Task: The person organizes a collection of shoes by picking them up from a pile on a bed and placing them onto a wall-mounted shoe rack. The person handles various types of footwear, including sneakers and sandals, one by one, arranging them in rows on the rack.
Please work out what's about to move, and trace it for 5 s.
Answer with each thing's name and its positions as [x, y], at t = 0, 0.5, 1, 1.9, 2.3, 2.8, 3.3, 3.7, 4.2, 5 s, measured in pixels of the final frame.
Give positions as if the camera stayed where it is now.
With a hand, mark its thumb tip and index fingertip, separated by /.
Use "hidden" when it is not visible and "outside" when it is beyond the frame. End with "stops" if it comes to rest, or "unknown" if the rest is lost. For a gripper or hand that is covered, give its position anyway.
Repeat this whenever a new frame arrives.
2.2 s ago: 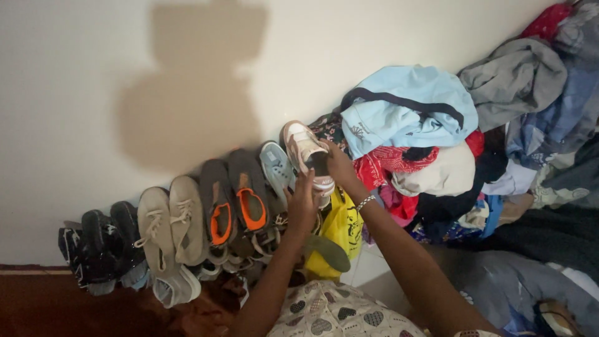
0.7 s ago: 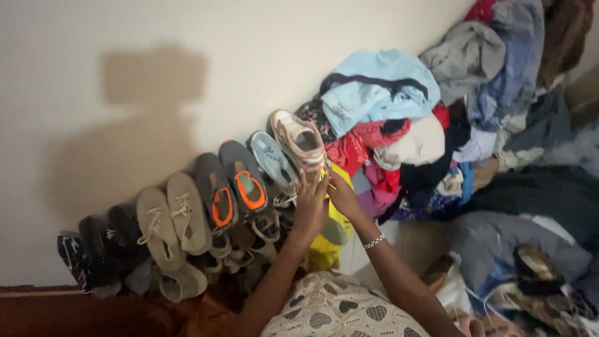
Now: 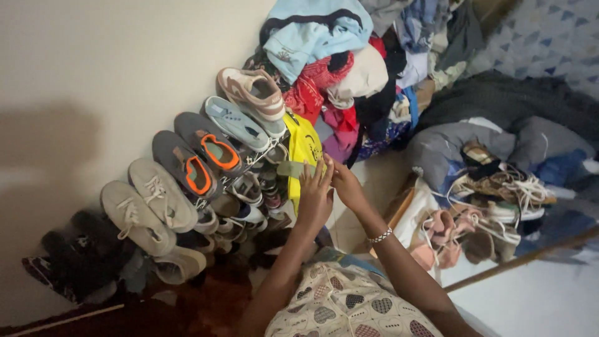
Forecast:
dark canvas sneaker with white laces: [518, 208] [518, 208] [518, 208] [518, 208] [518, 208] [518, 208] [518, 208] [518, 208] [518, 208] [522, 163]
left hand: [330, 191]/[330, 161] [359, 205]/[365, 175] [363, 214]/[370, 184] [420, 203]/[444, 184] [454, 180]/[476, 166] [445, 155]/[468, 143] [454, 160]/[478, 150] [468, 169]/[490, 160] [480, 165]/[502, 159] [499, 148]/[517, 145]
right hand: [327, 177]/[325, 156] [361, 192]/[360, 170] [366, 204]/[363, 181] [428, 200]/[432, 180] [453, 184]/[464, 164] [446, 160]/[462, 143] [455, 167]/[475, 149] [464, 174]/[485, 158] [486, 167]/[509, 152] [501, 161]/[525, 182]

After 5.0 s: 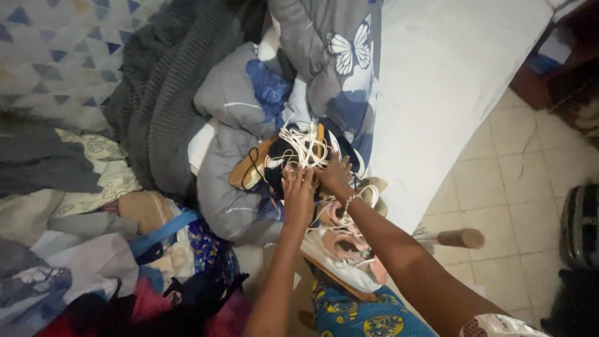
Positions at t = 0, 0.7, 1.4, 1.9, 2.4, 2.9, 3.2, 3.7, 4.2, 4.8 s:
pink and white sneaker: hidden [321, 173] [321, 173] [314, 174] [321, 176] [315, 261] outside outside hidden hidden
dark canvas sneaker with white laces: [318, 150] [289, 146] [278, 161] [252, 174] stops
left hand: [310, 186]/[311, 167] [281, 172]/[279, 159] [293, 185]/[282, 167] [314, 198]/[307, 177] [338, 197]/[319, 165] [347, 245]/[275, 206] [339, 308]/[250, 318] outside outside unknown
right hand: [312, 168]/[338, 151] [288, 164]/[291, 150] [337, 200]/[334, 187] [333, 185]/[329, 181] [338, 175]/[343, 153] [330, 252]/[328, 248] outside outside outside outside

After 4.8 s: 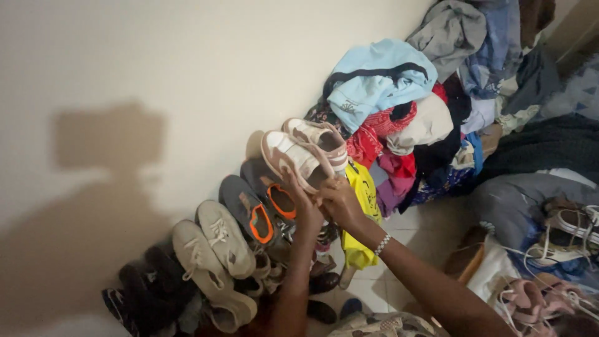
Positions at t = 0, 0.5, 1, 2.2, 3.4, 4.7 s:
pink and white sneaker: [318, 139] [318, 139] [318, 139] [290, 151] [296, 133] [296, 133]
pink and white sneaker: [298, 162] [281, 150] [280, 150] [271, 169] [220, 157] [220, 157]
left hand: [318, 192]/[288, 170] [298, 177]/[276, 153] [306, 173]/[276, 155] [304, 185]/[267, 176] [400, 260]/[402, 229] [412, 260]/[427, 233]
right hand: [318, 199]/[321, 201] [299, 181]/[298, 181] [302, 179]/[299, 172] [318, 181]/[322, 158] [405, 260]/[392, 237] [428, 260]/[417, 240]

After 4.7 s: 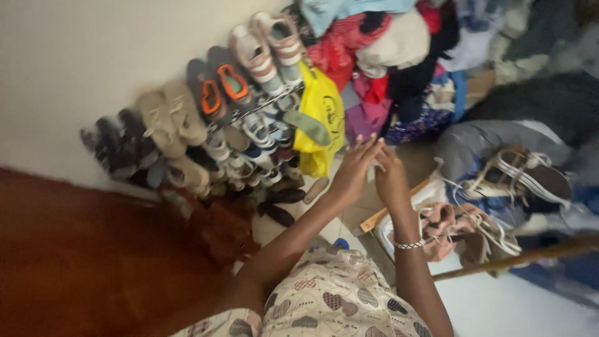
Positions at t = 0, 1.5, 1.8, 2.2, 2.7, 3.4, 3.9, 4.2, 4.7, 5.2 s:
left hand: [362, 166]/[380, 139] [254, 153]/[257, 125] [227, 153]/[225, 123] [213, 151]/[214, 121] [189, 164]/[179, 134] [191, 180]/[179, 149] [188, 178]/[178, 148] [188, 179]/[178, 149] [186, 180]/[183, 150] [186, 183]/[178, 155]
right hand: [378, 169]/[372, 148] [265, 152]/[257, 134] [236, 151]/[229, 134] [223, 150]/[216, 133] [197, 160]/[180, 147] [193, 170]/[182, 163] [196, 167]/[182, 160] [196, 168]/[180, 161] [205, 164]/[186, 158] [202, 171]/[188, 163]

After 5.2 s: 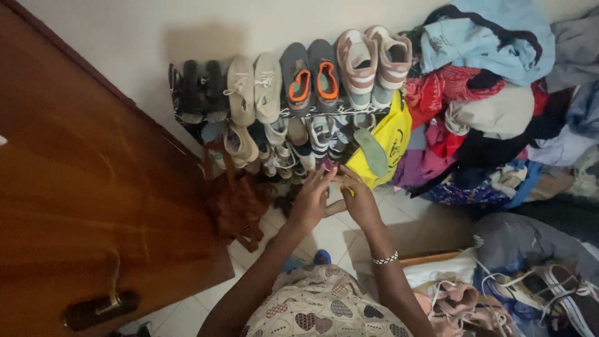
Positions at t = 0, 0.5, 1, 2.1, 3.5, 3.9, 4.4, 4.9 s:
left hand: [324, 194]/[334, 168] [316, 183]/[324, 160] [305, 165]/[307, 145] [326, 174]/[330, 153] [341, 191]/[357, 178] [342, 190]/[356, 182] [339, 191]/[353, 183] [330, 188]/[337, 184]
right hand: [342, 188]/[333, 175] [334, 181]/[323, 165] [332, 178]/[329, 159] [336, 180]/[337, 165] [352, 190]/[354, 172] [349, 193]/[353, 182] [345, 190]/[346, 180] [333, 186]/[330, 174]

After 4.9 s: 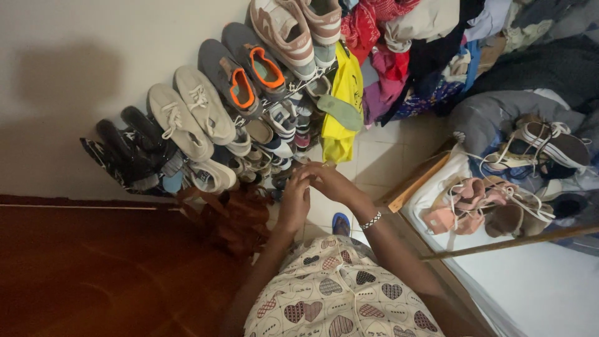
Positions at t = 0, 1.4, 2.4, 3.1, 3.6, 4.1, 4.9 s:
white sneaker with black stripes: hidden hidden hidden hidden hidden [322, 108] [314, 130]
left hand: [307, 188]/[311, 181] [295, 186]/[304, 175] [296, 179]/[306, 165] [285, 165]/[293, 155] [269, 145]/[279, 137] [271, 148]/[280, 139] [327, 158]/[290, 131]
right hand: [308, 186]/[299, 177] [314, 183]/[311, 170] [313, 177]/[305, 162] [293, 168]/[292, 154] [296, 129]/[306, 116] [308, 121]/[314, 121] [333, 191]/[332, 178]

